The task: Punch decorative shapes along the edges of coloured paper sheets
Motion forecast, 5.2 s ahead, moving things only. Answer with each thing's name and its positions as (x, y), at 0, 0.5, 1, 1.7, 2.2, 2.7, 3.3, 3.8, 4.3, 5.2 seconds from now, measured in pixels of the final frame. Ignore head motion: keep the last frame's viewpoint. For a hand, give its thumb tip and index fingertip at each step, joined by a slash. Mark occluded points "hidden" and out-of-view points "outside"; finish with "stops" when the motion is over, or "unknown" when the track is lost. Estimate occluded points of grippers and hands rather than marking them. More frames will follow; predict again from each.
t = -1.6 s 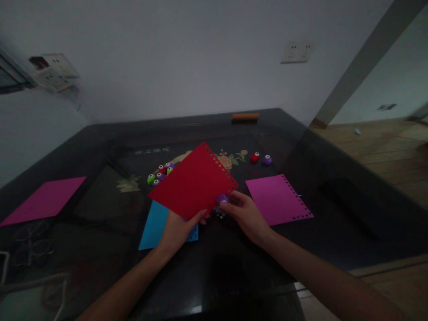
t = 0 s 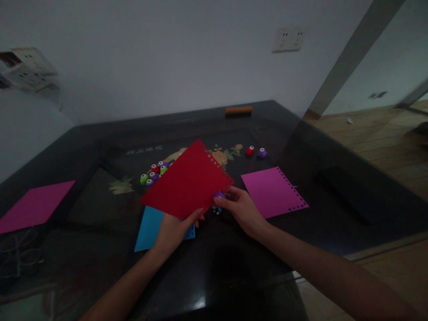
red paper sheet: (189, 181) (190, 181) (189, 182) (188, 182) (188, 181) (185, 182) (178, 179) (168, 176) stops
purple craft punch: (219, 196) (219, 197) (219, 196) (220, 196) (221, 195) (218, 197) (217, 196) (225, 187) (221, 192) (224, 190)
left hand: (201, 207)/(200, 217) (201, 207)/(199, 217) (202, 208)/(200, 218) (202, 210)/(203, 218) (200, 206)/(200, 210) (200, 204)/(203, 211) (196, 201)/(200, 208) (188, 197)/(193, 205) stops
right hand: (214, 200)/(214, 191) (214, 200)/(215, 192) (214, 200)/(215, 192) (215, 199)/(215, 190) (216, 199)/(214, 188) (214, 199)/(212, 190) (213, 201)/(213, 191) (229, 176)/(218, 188) (222, 186)/(216, 194) (225, 182)/(220, 189)

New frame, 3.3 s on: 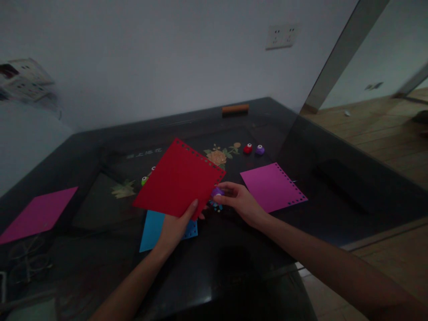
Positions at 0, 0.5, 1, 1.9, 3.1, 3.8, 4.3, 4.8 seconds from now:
red paper sheet: (179, 179) (168, 177) (168, 176) (169, 176) (173, 174) (172, 174) (174, 174) (181, 175)
purple craft punch: (217, 193) (224, 184) (221, 190) (224, 187) (222, 190) (228, 184) (242, 163) (258, 153)
left hand: (197, 199)/(202, 206) (189, 196)/(194, 203) (188, 196)/(193, 203) (189, 197)/(192, 204) (189, 198)/(188, 207) (187, 194)/(185, 206) (188, 195)/(187, 207) (192, 197)/(190, 210)
right hand: (213, 198)/(213, 189) (228, 173)/(218, 186) (222, 183)/(216, 192) (225, 179)/(219, 187) (219, 191)/(216, 190) (222, 195)/(221, 179) (238, 170)/(237, 159) (255, 157)/(256, 152)

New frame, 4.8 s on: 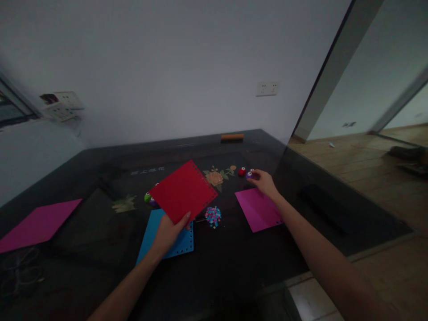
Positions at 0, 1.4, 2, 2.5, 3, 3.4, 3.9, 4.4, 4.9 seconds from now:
red paper sheet: (183, 192) (190, 195) (205, 201) (208, 202) (210, 199) (238, 195) (266, 201) stops
purple craft punch: (250, 176) (240, 177) stops
left hand: (191, 212)/(188, 224) (192, 214)/(187, 228) (200, 220)/(197, 229) (193, 212)/(194, 214) (195, 211)/(196, 211) (209, 204)/(213, 209) (244, 227)/(252, 215) (246, 232)/(252, 218) (248, 234)/(253, 217)
right hand: (248, 180)/(248, 175) (244, 180)/(241, 178) (221, 199)/(221, 197) (222, 197)/(222, 194) (225, 194)/(227, 192) (252, 185)/(252, 182) (277, 194)/(278, 189) (275, 196)/(275, 190) (275, 197)/(274, 190)

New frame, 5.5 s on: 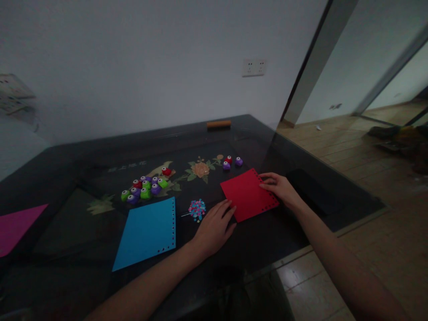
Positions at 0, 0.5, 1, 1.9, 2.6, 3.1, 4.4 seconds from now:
left hand: (233, 225)/(237, 209) (233, 223)/(235, 206) (233, 223)/(235, 208) (233, 223)/(235, 209) (233, 224)/(235, 209) (193, 215)/(201, 207) (159, 219)/(159, 201)
right hand: (260, 185)/(260, 177) (264, 182)/(263, 177) (262, 183)/(262, 178) (262, 182)/(261, 179) (262, 182)/(261, 179) (263, 181)/(262, 178) (169, 215)/(169, 198)

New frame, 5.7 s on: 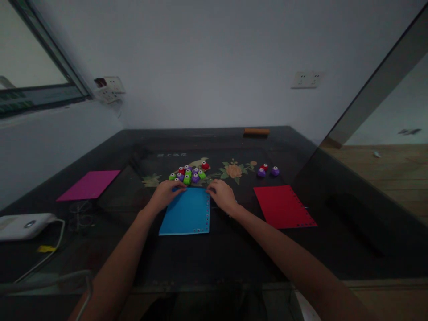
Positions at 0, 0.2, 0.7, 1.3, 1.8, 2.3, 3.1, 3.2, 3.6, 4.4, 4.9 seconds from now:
bright blue paper sheet: (188, 211) (187, 210) (189, 208) (214, 192) (233, 185) (229, 187) (242, 176) (243, 176) (242, 176) (239, 180) (243, 178)
left hand: (185, 189)/(186, 189) (185, 188)/(186, 189) (185, 185)/(183, 185) (199, 188)/(200, 191) (221, 189)/(214, 199) (219, 194)/(212, 204) (212, 197)/(208, 188) (212, 197)/(208, 188) (214, 197)/(212, 186) (221, 194)/(220, 200) (203, 180)/(204, 181)
right hand: (207, 190)/(206, 191) (207, 189)/(205, 190) (205, 194)/(204, 188) (231, 187)/(235, 187) (251, 184)/(253, 189) (249, 188)/(250, 191) (257, 182)/(257, 183) (258, 181)/(257, 182) (257, 182)/(257, 183) (250, 191)/(247, 190) (250, 190)/(249, 188)

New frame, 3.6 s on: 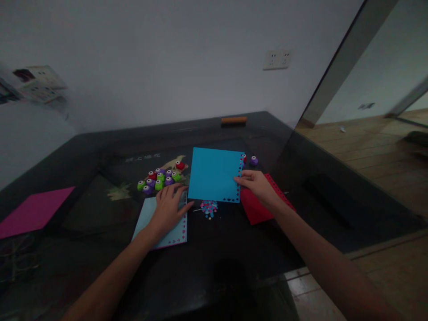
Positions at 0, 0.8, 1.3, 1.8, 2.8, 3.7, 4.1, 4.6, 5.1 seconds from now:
purple craft punch: (169, 182) (169, 182) (169, 182) (169, 182) hidden (209, 207) (209, 207) (207, 207) (212, 208)
left hand: (191, 201)/(188, 189) (194, 199)/(195, 206) (174, 185)/(177, 186) (157, 184)/(158, 180) (195, 190)/(193, 187) (214, 208)/(213, 205) (215, 212)/(211, 206) (214, 209)/(210, 206) (215, 211)/(215, 207)
right hand: (233, 179)/(233, 179) (225, 191)/(224, 189) (226, 189)/(227, 186) (228, 186)/(227, 182) (228, 182)/(227, 177) (226, 186)/(224, 184) (224, 187)/(223, 187) (222, 192)/(223, 195) (219, 195)/(224, 202)

